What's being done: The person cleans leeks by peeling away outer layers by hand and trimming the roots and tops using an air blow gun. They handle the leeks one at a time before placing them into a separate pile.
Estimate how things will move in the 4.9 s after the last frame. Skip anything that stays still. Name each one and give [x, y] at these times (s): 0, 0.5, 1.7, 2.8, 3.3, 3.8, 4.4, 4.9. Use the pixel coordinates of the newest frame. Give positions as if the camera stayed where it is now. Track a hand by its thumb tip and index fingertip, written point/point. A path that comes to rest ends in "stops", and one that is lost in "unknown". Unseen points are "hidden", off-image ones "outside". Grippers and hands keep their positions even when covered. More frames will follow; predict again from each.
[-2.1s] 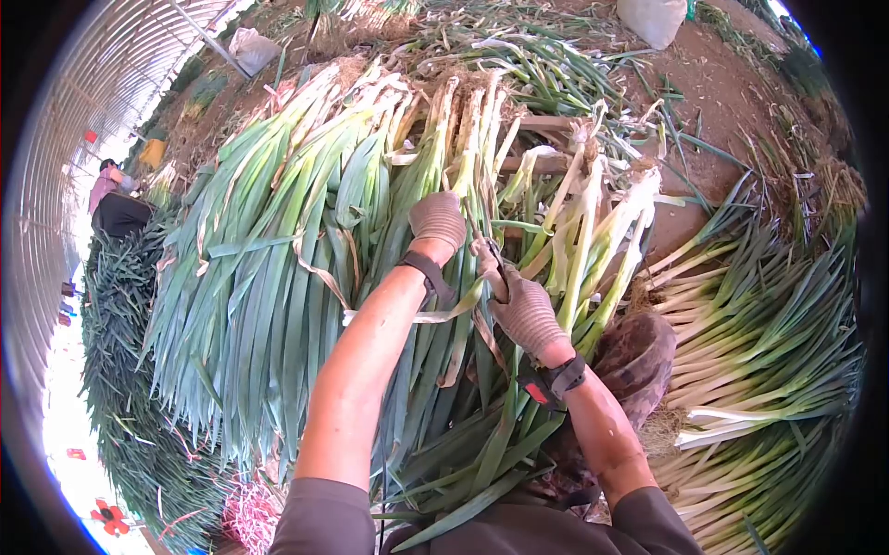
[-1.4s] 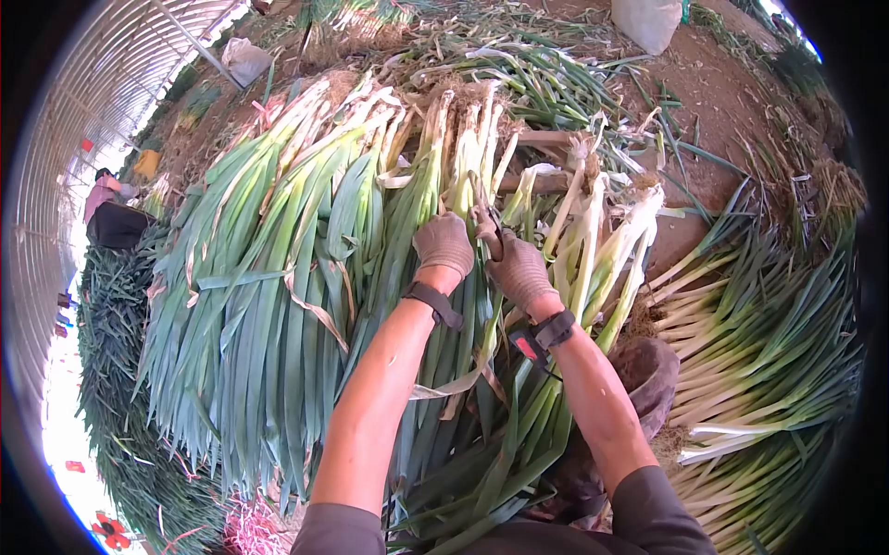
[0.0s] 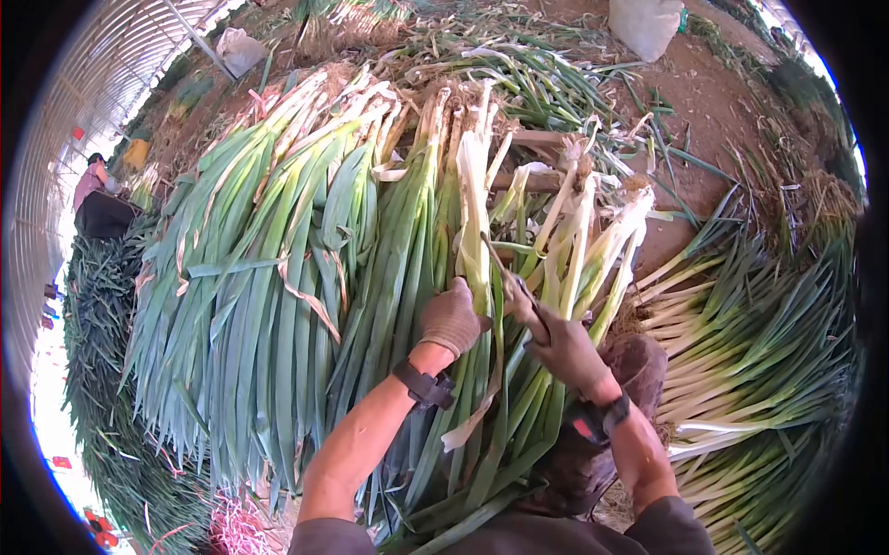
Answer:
air blow gun: [521, 302] [557, 308] [547, 311] [503, 407] [503, 348] [510, 288] [512, 244] [534, 358]
leek with a dry leaf: [476, 271] [553, 335] [532, 350] stops
slender leek: hidden [452, 211] [474, 206] [469, 314] [472, 305] [476, 301] [476, 294] [476, 316]
left hand: [486, 323]/[461, 293] [544, 383]/[526, 351] [485, 239]/[458, 224] [467, 337]/[446, 322] [465, 335]/[445, 319] [465, 334]/[444, 319] [468, 337]/[445, 320] [474, 340]/[452, 319]
right hand: [532, 341]/[536, 312] [560, 347]/[568, 311] [544, 356]/[552, 315] [504, 445]/[522, 404] [505, 385]/[523, 362] [509, 318]/[527, 307] [513, 271]/[525, 266] [541, 391]/[551, 358]

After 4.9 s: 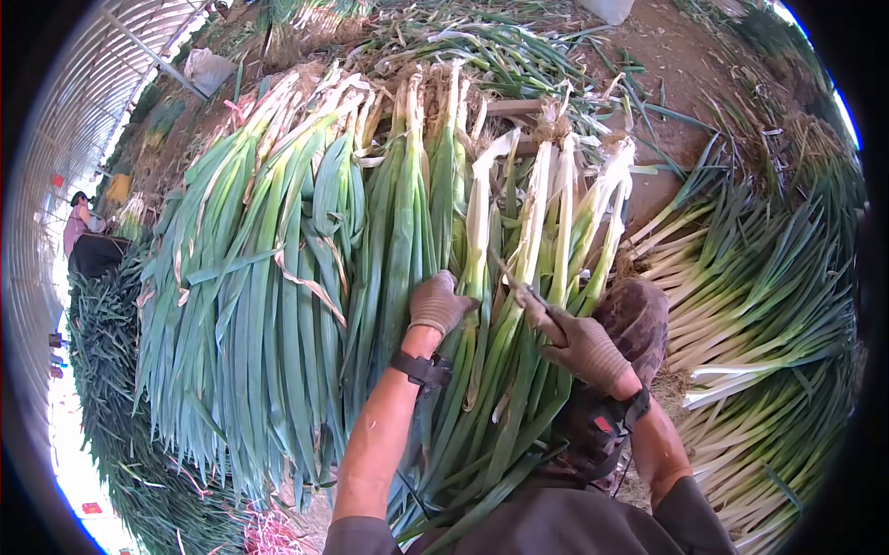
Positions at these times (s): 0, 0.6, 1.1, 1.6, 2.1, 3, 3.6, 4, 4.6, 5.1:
air blow gun: [536, 312] [534, 251] [524, 266] [499, 334] [477, 335] [456, 262] [444, 196] [439, 165] [516, 320] [583, 337]
slender leek: [474, 277] [497, 281] stops
thick leek: [414, 164] [414, 164] [413, 174] [432, 269] [434, 254] [433, 258] [433, 257] [429, 253] [463, 293] [464, 323]
left hand: [476, 304]/[451, 288] [459, 249]/[441, 236] [412, 226]/[399, 208] [440, 319]/[413, 297] [427, 301]/[406, 292] [419, 298]/[410, 303] [421, 301]/[413, 299] [418, 299]/[426, 301] [466, 326]/[448, 313] [460, 338]/[427, 316]
right hand: [549, 343]/[553, 311] [531, 304]/[538, 261] [523, 318]/[531, 272] [508, 373]/[518, 326] [496, 368]/[500, 331] [476, 292]/[484, 269] [459, 225]/[469, 211] [454, 193]/[462, 182] [532, 355]/[533, 312] [571, 369]/[584, 324]

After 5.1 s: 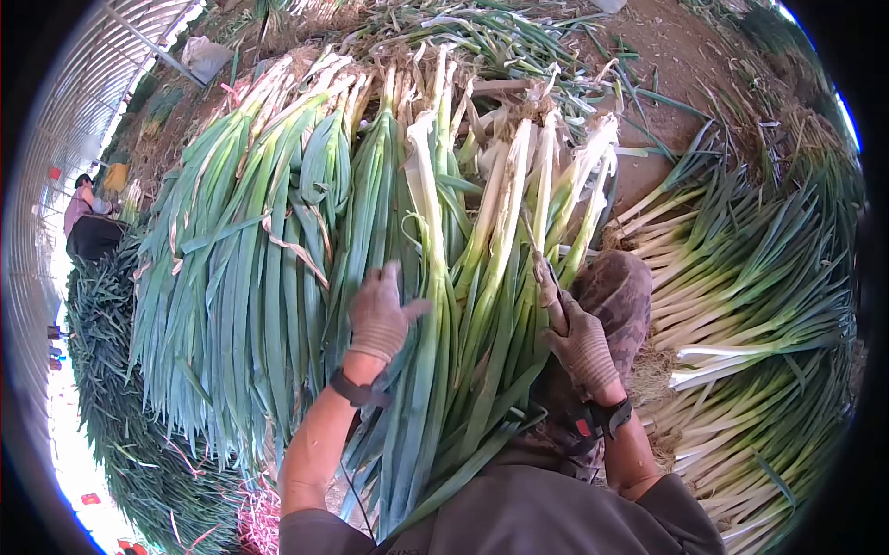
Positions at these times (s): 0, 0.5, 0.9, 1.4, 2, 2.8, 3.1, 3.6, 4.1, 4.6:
air blow gun: [550, 294] [521, 391] [477, 439] stops
leek with a dry leaf: [492, 284] [492, 284] [492, 284] [492, 284] [492, 284] [492, 284] [492, 284] [492, 284] [492, 284] [457, 269]
slender leek: [468, 264] [468, 264] [468, 264] [477, 236] [459, 233] [429, 225] [437, 245] [412, 284] [382, 270] [400, 265]
thick leek: [439, 284] [435, 260] [416, 240] [410, 216] [426, 233] [410, 240] [417, 255] [392, 277] [362, 272] [384, 265]
left hand: [434, 299]/[404, 278] [454, 273]/[426, 250] [420, 248]/[411, 231] [423, 237]/[404, 221] [446, 273]/[438, 260] [419, 272]/[410, 245] [427, 284]/[417, 257] [412, 283]/[406, 256] [379, 273]/[374, 253] [403, 271]/[390, 248]
right hand: [545, 333]/[558, 289] [529, 418]/[549, 367] [543, 354]/[549, 330] [458, 264]/[471, 260] [461, 253]/[479, 253] [422, 228]/[425, 219] [439, 239]/[438, 238] [474, 207]/[473, 210] [498, 236]/[514, 233] [481, 238]/[503, 234]

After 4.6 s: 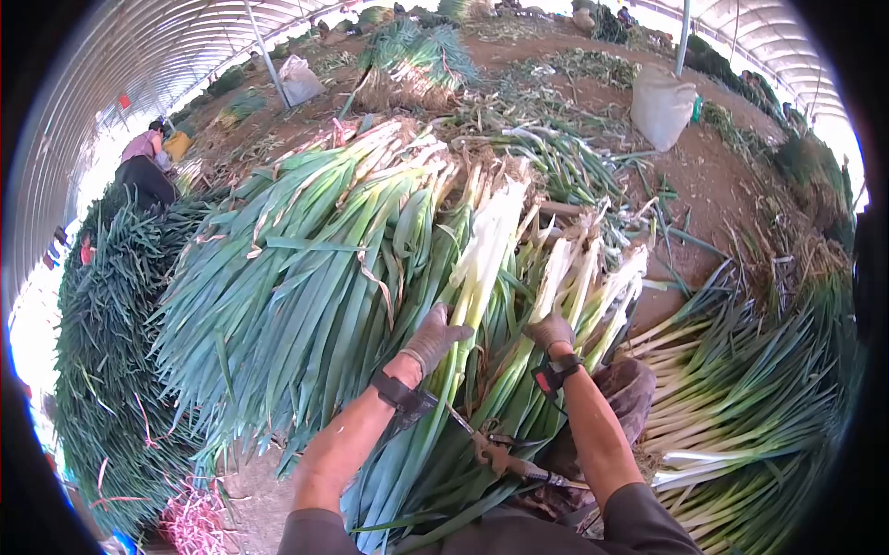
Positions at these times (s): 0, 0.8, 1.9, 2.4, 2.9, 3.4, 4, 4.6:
leek with a dry leaf: [535, 326] [463, 311] [483, 96] hidden hidden hidden hidden hidden
slender leek: [467, 326] [456, 303] hidden hidden hidden hidden hidden hidden
thick leek: [456, 322] [443, 304] [496, 112] outside [577, 355] [556, 381] [604, 375] [595, 400]
peeled leek skins and leaves: hidden hidden hidden hidden hidden [474, 324] [469, 216] [494, 307]
left hand: [472, 330]/[460, 312] [457, 310]/[450, 294] [529, 141]/[500, 125] [569, 125]/[498, 80] [533, 266]/[482, 220] [506, 289]/[502, 274] [464, 221]/[455, 206] [502, 263]/[504, 255]
right hand: [525, 326]/[541, 329] [530, 271]/[516, 272] [472, 106]/[497, 95] outside [565, 372]/[580, 312] [543, 402]/[553, 344] [586, 394]/[599, 356] [577, 425]/[590, 375]

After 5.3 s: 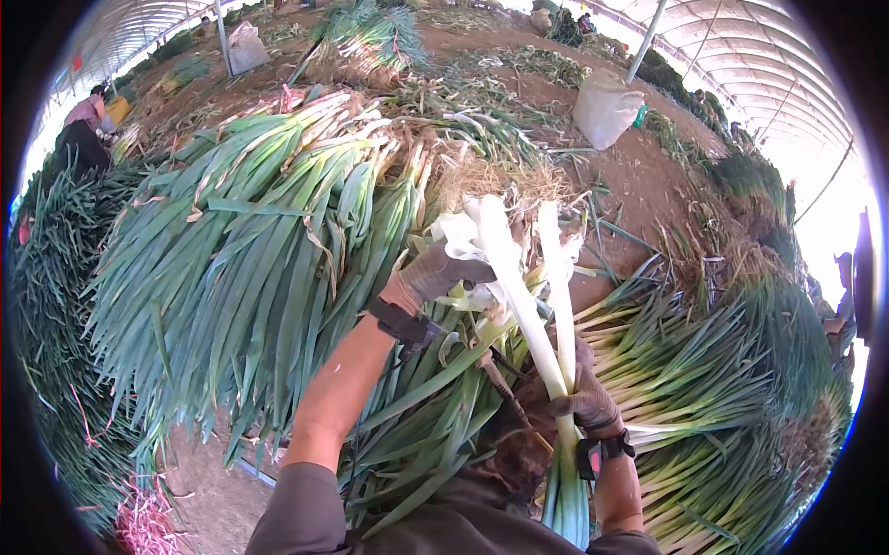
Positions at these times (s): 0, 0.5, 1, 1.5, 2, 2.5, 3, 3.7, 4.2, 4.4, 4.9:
thick leek: [563, 388] [587, 382] [602, 358] [594, 363] [577, 374] [565, 248] [484, 284] [521, 287] [753, 386] [681, 457] [674, 437]
peeled leek skins and leaves: [469, 271] [368, 89] [518, 131] [542, 131] [542, 131] [542, 131] [542, 131] hidden hidden hidden hidden
green leaf tip: hidden hidden hidden hidden hidden hidden [544, 239] [419, 156] [489, 210] stops
left hand: [495, 269]/[500, 250] [356, 47]/[371, 33] [483, 172]/[487, 151] [556, 265]/[562, 237] [393, 110]/[392, 110] [450, 288]/[469, 246] [474, 345]/[476, 351] [476, 206]/[486, 213] [651, 192]/[644, 182] [538, 307]/[522, 277] [497, 339]/[481, 326]
right hand: [551, 406]/[542, 379] [568, 403]/[574, 374] [580, 374]/[598, 339] [565, 387]/[576, 346] [558, 397]/[564, 359] [551, 258]/[523, 228] [462, 337]/[467, 331] [522, 402]/[543, 344] [697, 422]/[733, 416] [641, 465]/[662, 473] [646, 441]/[665, 448]

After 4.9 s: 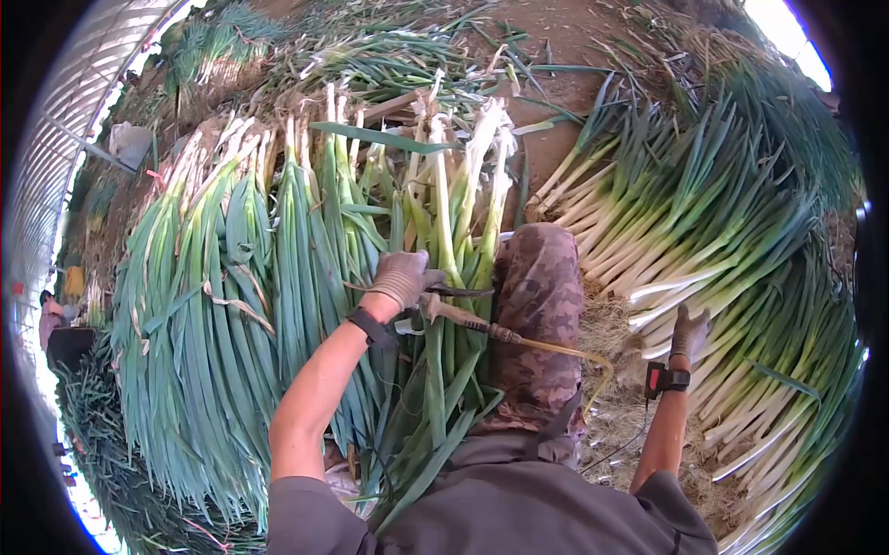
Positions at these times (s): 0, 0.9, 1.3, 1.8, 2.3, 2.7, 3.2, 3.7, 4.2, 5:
air blow gun: [447, 311] [432, 341] stops
green leaf tip: [378, 137] [378, 137] [327, 47] [268, 53] [269, 145] hidden hidden hidden hidden hidden
long white leek: [447, 250] [429, 218] [403, 205] [395, 211] [454, 178] [478, 174] [443, 171] [467, 171] [465, 168] [445, 166]
thin white leek: hidden hidden [410, 141] [410, 141] [410, 141] [418, 153] [409, 179] [404, 139] [432, 190] [423, 177]
strip of leek skin: hidden hidden [385, 63] [356, 90] [245, 86] hidden hidden hidden hidden hidden
left hand: [440, 276]/[419, 269] [414, 215]/[407, 219] [368, 49]/[374, 58] [317, 62]/[310, 79] [229, 59]/[232, 62] [419, 184]/[416, 186] [411, 206]/[401, 195] [398, 174]/[387, 163] [437, 228]/[423, 224] [426, 72]/[432, 72]
right hand: [682, 304]/[708, 304] [419, 234]/[441, 214] [399, 230]/[415, 204] [394, 229]/[406, 208] [444, 193]/[457, 180] [456, 187]/[464, 181] [430, 188]/[439, 183] [444, 177]/[445, 174] [443, 163]/[446, 161] [426, 168]/[423, 169]

